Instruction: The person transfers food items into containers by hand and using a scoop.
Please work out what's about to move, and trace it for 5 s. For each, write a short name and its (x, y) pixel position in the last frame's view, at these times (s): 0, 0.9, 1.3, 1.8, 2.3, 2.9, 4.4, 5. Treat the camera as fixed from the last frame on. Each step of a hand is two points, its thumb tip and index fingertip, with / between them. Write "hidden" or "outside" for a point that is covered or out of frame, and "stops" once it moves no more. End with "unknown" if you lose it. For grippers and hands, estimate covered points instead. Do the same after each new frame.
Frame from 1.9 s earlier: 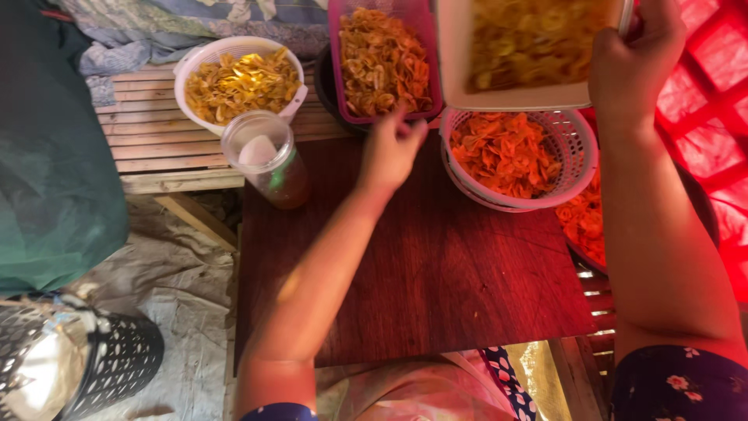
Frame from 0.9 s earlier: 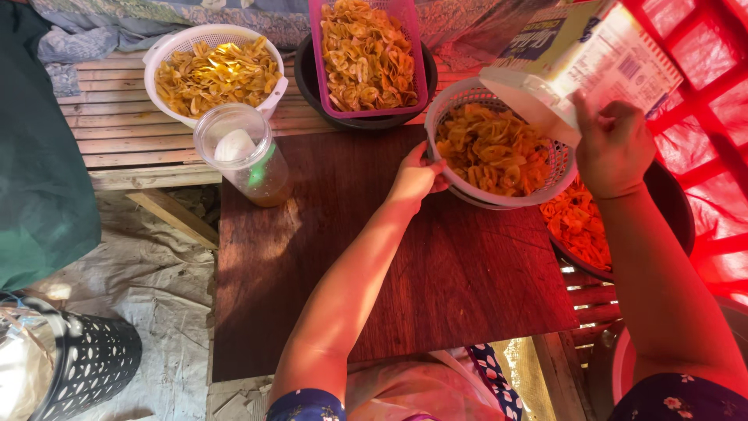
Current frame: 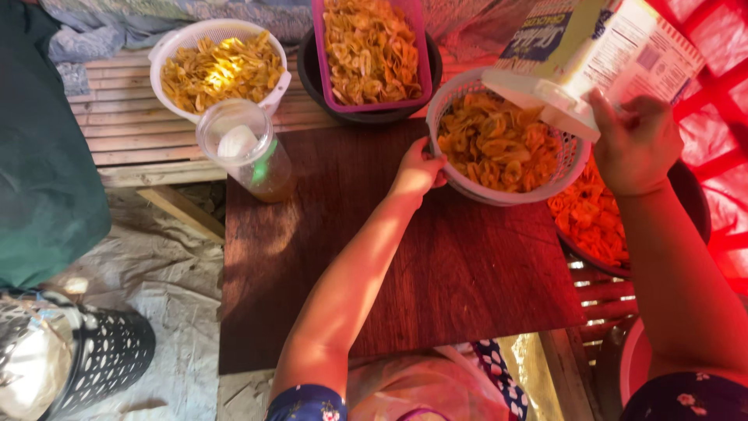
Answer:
white square plastic tub: (594, 68) (466, 63) (368, 179) (367, 174) (369, 170) (372, 166) (364, 169) (365, 167)
left hand: (445, 157)/(435, 138) (352, 86)/(331, 59) (312, 189)/(300, 168) (314, 194)/(302, 173) (319, 188)/(306, 168) stops
right hand: (612, 125)/(591, 109) (521, 88)/(554, 24) (558, 117)/(571, 92) (551, 181)/(574, 153) (554, 185)/(577, 162) (557, 187)/(573, 169) (353, 156)/(356, 136) (389, 159)/(394, 126)

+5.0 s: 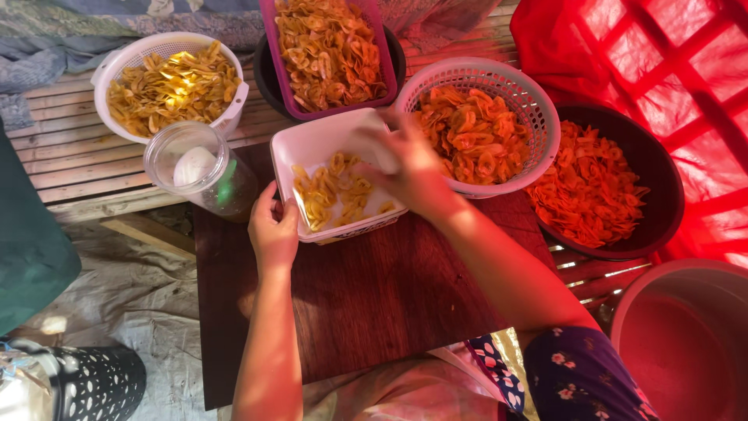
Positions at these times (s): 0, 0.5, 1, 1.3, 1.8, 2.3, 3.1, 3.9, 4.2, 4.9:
handful of banana chips: hidden hidden hidden hidden (574, 165) (614, 161) (346, 127) (336, 189) stops
left hand: (292, 200)/(277, 181) (294, 199)/(279, 180) (294, 199)/(278, 180) (293, 199)/(275, 180) (294, 200)/(278, 180) (294, 198)/(279, 178) (297, 196)/(282, 179) (288, 187)/(271, 174) (232, 203)/(212, 181) (149, 164)/(121, 151)
right hand: (362, 168)/(363, 134) (525, 204)/(536, 169) (528, 201)/(540, 171) (527, 202)/(539, 171) (561, 172)/(573, 154) (604, 151)/(616, 137) (335, 149)/(333, 119) (341, 168)/(331, 154) (432, 115)/(429, 100) (532, 188)/(540, 171)

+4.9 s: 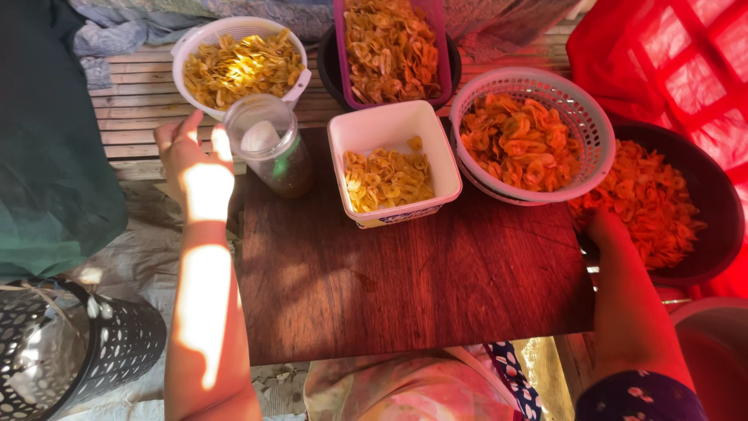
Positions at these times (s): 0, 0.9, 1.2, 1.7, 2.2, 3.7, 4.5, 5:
clear plastic syrup jar: (270, 144) (268, 149) (265, 150) (269, 150) (262, 147) (262, 147) (271, 150) (294, 161)
small clump of banana chips: hidden (439, 127) (418, 142) (408, 138) (405, 148) (396, 141) hidden hidden
left hand: (223, 133)/(202, 118) (236, 129)/(219, 121) (235, 132)/(218, 122) (237, 129)/(219, 121) (304, 125)/(285, 101) (390, 162)/(393, 152) (233, 122)/(204, 114) (278, 144)/(277, 132)
right hand: (576, 210)/(586, 195) (446, 120)/(434, 115) (426, 133)/(419, 131) (414, 142)/(401, 126) (405, 137)/(398, 124) (399, 149)/(389, 133) (391, 125)/(383, 112) (311, 175)/(311, 175)

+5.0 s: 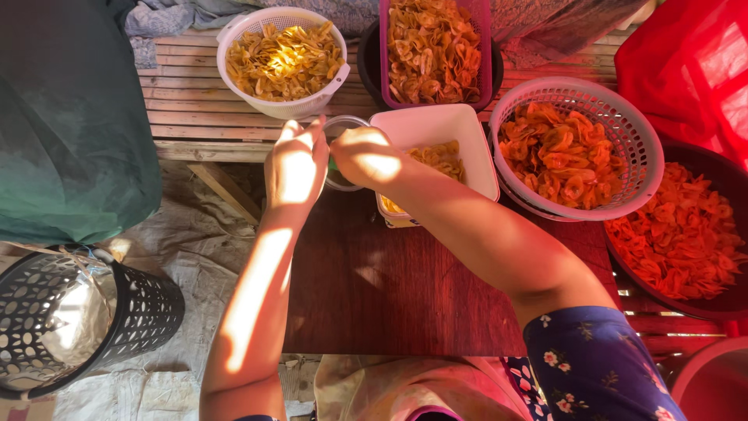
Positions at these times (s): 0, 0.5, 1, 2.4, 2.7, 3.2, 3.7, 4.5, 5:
green plastic scoop: (332, 164) (340, 173) (354, 145) (360, 142) (340, 163) (353, 143) (376, 136) (437, 128) (337, 159)
right hand: (350, 167)/(349, 167) (334, 160)/(337, 166) (389, 142)/(386, 148) (404, 142)/(399, 138) (349, 146)/(350, 145) (384, 132)/(376, 134) (428, 130)/(419, 138) (481, 143)/(477, 134) (343, 145)/(346, 149)

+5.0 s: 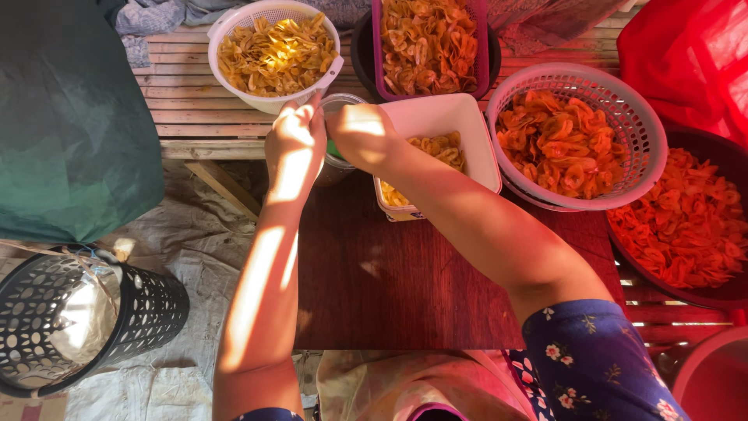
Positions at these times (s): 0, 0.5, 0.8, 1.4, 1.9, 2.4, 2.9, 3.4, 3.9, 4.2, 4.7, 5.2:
white square plastic tub: (435, 156) (435, 156) (435, 156) (435, 156) (435, 156) (435, 156) (435, 156) (435, 156) (435, 156) (427, 157) (413, 140) (414, 149)
clear plastic syrup jar: (339, 138) (336, 136) (338, 137) (341, 134) (334, 137) (323, 136) (328, 134) (325, 132) (297, 136) (291, 145) stops
green plastic scoop: (333, 149) (340, 130) (376, 117) (448, 121) (334, 136) (329, 126) (422, 112) (425, 102) (301, 165) stops
left hand: (319, 110)/(319, 95) (315, 106)/(317, 95) (316, 107)/(317, 92) (316, 106)/(318, 111) (316, 108)/(315, 92) (299, 110)/(300, 124) (300, 106)/(300, 125) (292, 103)/(291, 91) (257, 103)/(256, 92) (216, 90)/(214, 92) (359, 162)/(353, 139) (360, 164)/(352, 147)
right hand: (338, 133)/(342, 137) (364, 110)/(358, 114) (435, 101)/(423, 108) (479, 142)/(471, 130) (347, 130)/(349, 132) (356, 105)/(350, 106) (477, 102)/(466, 102) (457, 121)/(455, 107) (397, 119)/(396, 100) (480, 173)/(491, 151) (466, 171)/(484, 133) (475, 164)/(483, 123)

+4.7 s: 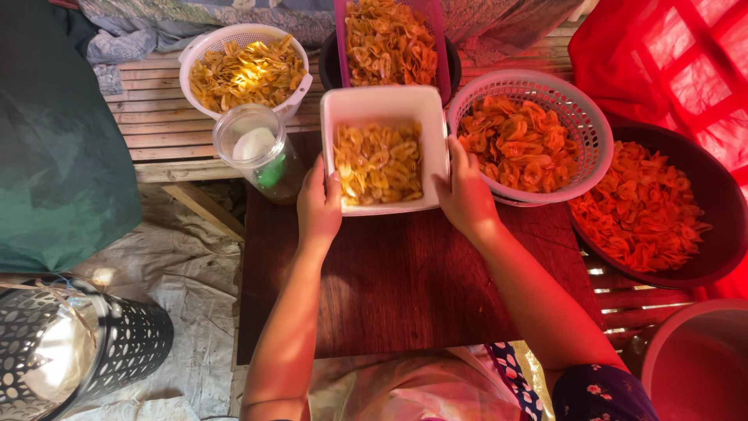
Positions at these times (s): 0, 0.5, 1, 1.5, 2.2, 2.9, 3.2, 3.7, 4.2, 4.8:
white square plastic tub: (385, 151) (387, 159) (386, 160) (389, 162) (390, 174) (390, 175) (388, 165) (392, 167) (390, 170) (394, 164)
left hand: (334, 175)/(327, 153) (335, 177)/(327, 161) (336, 183)/(330, 160) (338, 187)/(331, 165) (341, 198)/(331, 175) (338, 203)/(331, 181) (335, 191)/(326, 167) (339, 192)/(332, 169) (340, 195)/(337, 176) (339, 191)/(331, 169)
right hand: (437, 178)/(451, 141) (445, 170)/(449, 132) (450, 176)/(452, 136) (452, 182)/(454, 145) (452, 186)/(453, 151) (451, 192)/(452, 157) (451, 191)/(453, 152) (456, 196)/(460, 159) (455, 202)/(459, 165) (455, 186)/(457, 149)

